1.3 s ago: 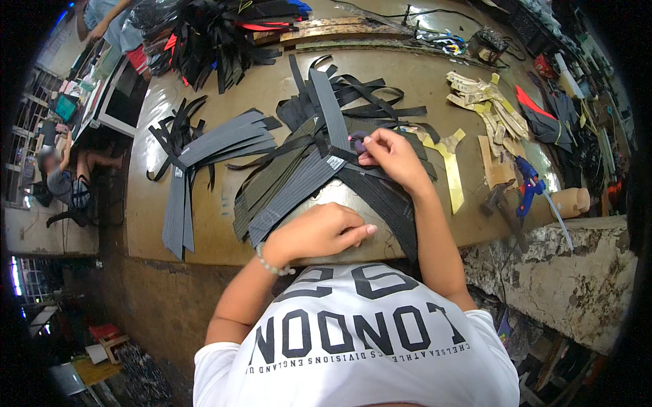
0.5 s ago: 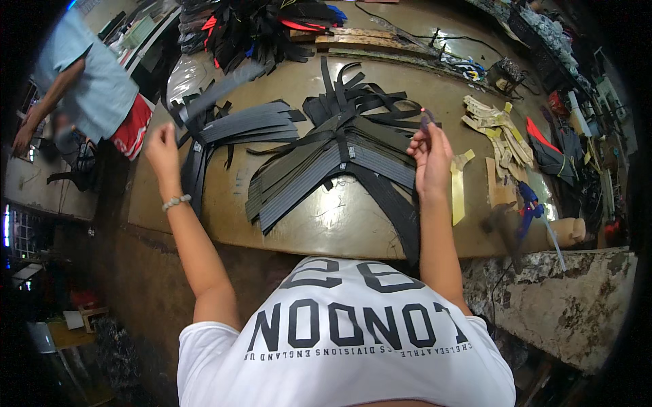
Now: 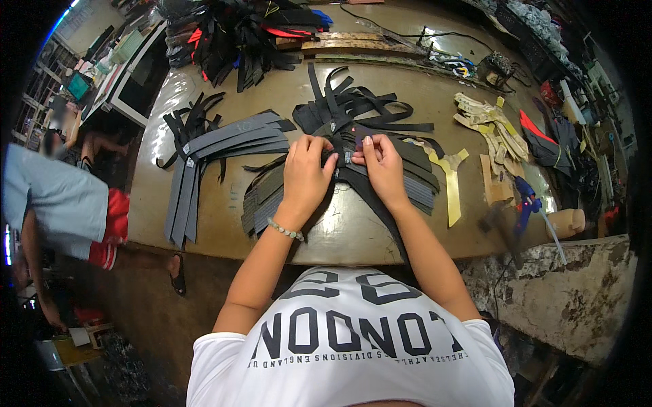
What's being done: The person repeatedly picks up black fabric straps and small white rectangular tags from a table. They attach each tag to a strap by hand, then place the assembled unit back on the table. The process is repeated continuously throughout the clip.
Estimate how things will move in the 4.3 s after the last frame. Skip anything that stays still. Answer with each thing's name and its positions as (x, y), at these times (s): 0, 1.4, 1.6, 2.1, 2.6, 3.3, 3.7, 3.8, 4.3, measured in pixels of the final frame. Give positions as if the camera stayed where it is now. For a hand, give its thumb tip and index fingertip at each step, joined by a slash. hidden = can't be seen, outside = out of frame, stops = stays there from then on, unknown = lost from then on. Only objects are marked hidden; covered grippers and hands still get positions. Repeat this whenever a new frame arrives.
purple thread snips: (361, 135) (375, 132) (346, 146) (339, 153) (364, 131) (439, 118) (340, 143) (339, 143) (326, 155)
gray V-shaped strap: (344, 157) (339, 160) (337, 164) (335, 165) (337, 160) (316, 127) (329, 149) stops
left hand: (335, 156)/(327, 146) (329, 148)/(325, 147) (326, 150)/(324, 152) (326, 153)/(324, 155) (364, 253)/(359, 248) (309, 151)/(306, 143) (328, 159)/(315, 155) (325, 156)/(314, 155) (315, 158)/(309, 162)
right hand: (365, 138)/(362, 145) (379, 137)/(373, 137) (353, 147)/(352, 151) (344, 155)/(349, 155) (372, 133)/(363, 141) (439, 126)/(429, 123) (344, 145)/(344, 151) (342, 146)/(343, 151) (331, 160)/(337, 160)

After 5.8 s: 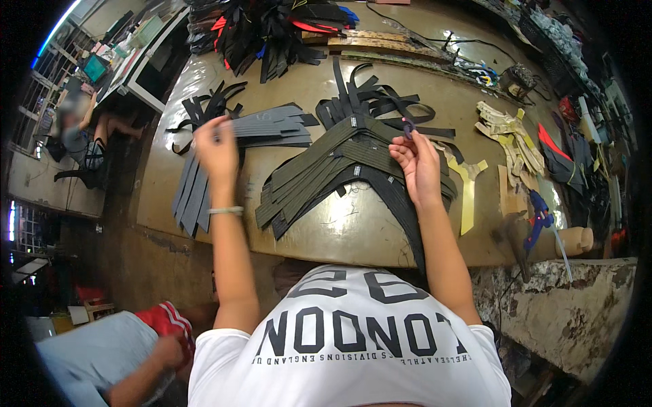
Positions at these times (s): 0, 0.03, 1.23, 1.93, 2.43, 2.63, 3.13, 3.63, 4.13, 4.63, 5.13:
purple thread snips: (407, 128) (406, 128) (363, 142) (351, 141) (393, 125) (401, 121) (365, 136) (345, 149) (381, 129) (397, 130) (399, 128)
olive V-shaped strap: (354, 126) (354, 126) (356, 142) (348, 147) (348, 144) (350, 146) (346, 147) (341, 149) (345, 147) (356, 132) (200, 138)
left hand: (225, 124)/(219, 121) (259, 123)/(251, 117) (343, 135)/(337, 138) (331, 135)/(331, 138) (369, 200)/(366, 191) (348, 154)/(344, 143) (339, 148)/(332, 141) (332, 152)/(327, 153) (352, 181)/(347, 180) (331, 128)/(334, 116) (235, 129)/(238, 110)
right hand: (418, 132)/(408, 136) (416, 132)/(406, 137) (367, 141)/(369, 144) (357, 145)/(362, 146) (398, 126)/(388, 132) (413, 125)/(399, 127) (375, 136)/(372, 141) (350, 156)/(357, 155) (385, 135)/(377, 138) (405, 132)/(394, 133) (406, 132)/(394, 134)

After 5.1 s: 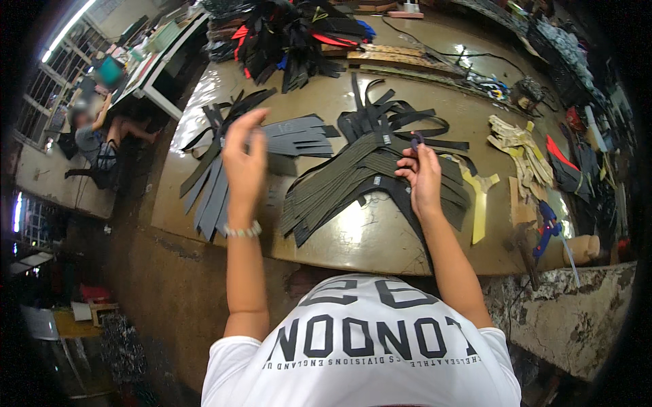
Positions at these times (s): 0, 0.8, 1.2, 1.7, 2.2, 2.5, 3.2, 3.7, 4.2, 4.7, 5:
purple thread snips: (417, 141) (419, 142) (408, 145) (387, 150) (376, 155) (375, 159) (404, 143) (378, 158) (368, 159) (368, 161) (362, 164)
olive V-shaped strap: (385, 141) (381, 152) (375, 162) (376, 161) (369, 165) (367, 167) (376, 164) (365, 158) stops
left hand: (261, 137)/(265, 118) (373, 153)/(360, 134) (359, 175)/(350, 156) (376, 161)/(364, 149) (363, 151)/(356, 155) (355, 145)/(350, 147) (367, 175)/(366, 153) (360, 168)/(351, 160) (351, 166)/(345, 166) (346, 164)/(339, 167) (344, 163)/(337, 165)
right hand: (423, 145)/(412, 147) (426, 147)/(416, 151) (411, 150)/(405, 151) (392, 153)/(390, 156) (381, 160)/(385, 160) (380, 159)/(386, 161) (414, 144)/(404, 148) (384, 155)/(381, 160) (374, 165)/(377, 165) stops

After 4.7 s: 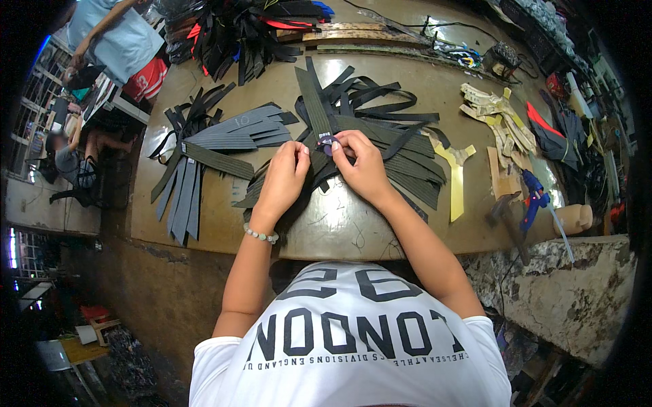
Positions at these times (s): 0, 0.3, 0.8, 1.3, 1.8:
purple thread snips: (329, 144) (323, 148) (365, 119) (426, 111) (406, 111)
olive V-shaped strap: (323, 147) (322, 145) (327, 133) (314, 122) (191, 140)
left hand: (306, 150)/(300, 154) (304, 149)/(299, 152) (326, 155)/(332, 144) (309, 118)/(302, 108) (188, 142)/(183, 142)
right hand: (333, 149)/(337, 151) (332, 148)/(336, 147) (374, 120)/(364, 127) (430, 116)/(419, 118) (413, 115)/(403, 119)

